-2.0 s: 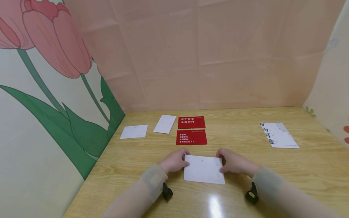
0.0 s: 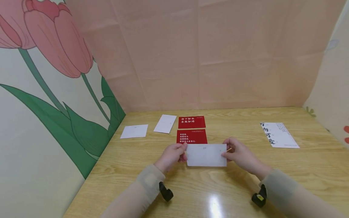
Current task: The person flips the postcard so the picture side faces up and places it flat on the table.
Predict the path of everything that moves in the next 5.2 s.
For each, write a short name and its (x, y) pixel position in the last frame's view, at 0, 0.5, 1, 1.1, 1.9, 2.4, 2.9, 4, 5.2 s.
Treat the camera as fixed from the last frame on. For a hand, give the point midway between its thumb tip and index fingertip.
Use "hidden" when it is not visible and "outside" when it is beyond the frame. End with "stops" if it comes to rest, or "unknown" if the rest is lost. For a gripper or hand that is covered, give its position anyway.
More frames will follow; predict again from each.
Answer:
left hand: (194, 148) (194, 147) (198, 152) (198, 152) (196, 153) (196, 155) (195, 152) (196, 156) (199, 161)
right hand: (228, 150) (229, 154) (230, 155) (231, 156) (228, 149) (226, 151) (227, 152) (225, 158) (221, 159)

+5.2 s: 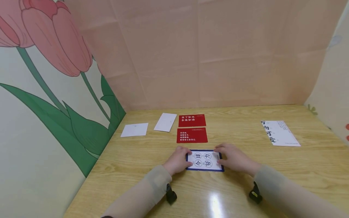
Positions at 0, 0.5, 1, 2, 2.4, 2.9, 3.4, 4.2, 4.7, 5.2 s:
blue-bordered postcard with white back: (204, 160) (204, 160) (204, 161) (204, 165) (208, 167) (217, 166) (226, 165) (238, 147) (241, 133) (241, 128)
left hand: (199, 159) (208, 171) (206, 171) (207, 167) (211, 169) unknown
right hand: (221, 157) (221, 164) (223, 167) (220, 186) (216, 191) (221, 193) (225, 195) (237, 168) (241, 151) (242, 146)

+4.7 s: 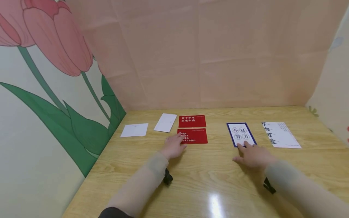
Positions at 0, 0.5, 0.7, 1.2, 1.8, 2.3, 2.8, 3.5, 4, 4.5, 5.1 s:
solid blue postcard with white back: (166, 122) (166, 122) (166, 122) (165, 125) (162, 133) (159, 143) (158, 154) (174, 168) (194, 167) (207, 166) (210, 166)
left hand: (192, 140) (176, 132) (174, 132) (173, 136) (174, 146) (171, 159) (167, 174) (172, 184) (187, 177) (199, 172) (202, 173)

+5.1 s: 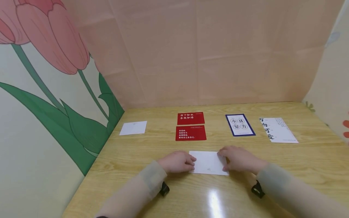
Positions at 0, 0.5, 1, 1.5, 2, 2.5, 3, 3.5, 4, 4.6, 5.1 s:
solid blue postcard with white back: (209, 163) (209, 162) (209, 163) (209, 163) (208, 163) (209, 162) (208, 162) (208, 158) (207, 151) (207, 150) (207, 147)
left hand: (202, 169) (202, 161) (201, 158) (201, 159) (201, 158) (201, 158) (201, 155) (199, 150) (196, 144) stops
right hand: (226, 163) (225, 161) (226, 160) (226, 160) (226, 160) (226, 160) (226, 158) (226, 151) (226, 147) (228, 144) (228, 143)

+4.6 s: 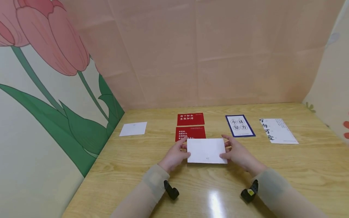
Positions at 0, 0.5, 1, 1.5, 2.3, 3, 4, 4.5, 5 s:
solid blue postcard with white back: (207, 151) (206, 148) (206, 148) (206, 150) (205, 148) (204, 149) (205, 158) (205, 159) (205, 161)
left hand: (196, 145) (196, 147) (192, 143) (195, 145) (196, 147) (195, 148) (197, 152) (197, 155) (197, 156)
right hand: (227, 145) (227, 144) (227, 149) (228, 151) (231, 148) (226, 147) (224, 153) (224, 156) (224, 157)

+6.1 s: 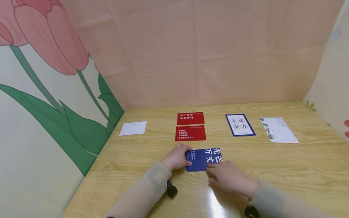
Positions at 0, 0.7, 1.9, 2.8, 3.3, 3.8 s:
solid blue postcard with white back: (204, 159) (216, 161) (224, 155) (224, 152) (222, 146) (219, 136)
white postcard: (133, 128) (133, 128) (133, 128) (133, 128) (133, 129) (137, 135)
left hand: (199, 157) (208, 173) (225, 177) (153, 129) (148, 133) (152, 140)
right hand: (214, 176) (227, 169) (231, 180) (232, 176) (230, 167) (228, 154)

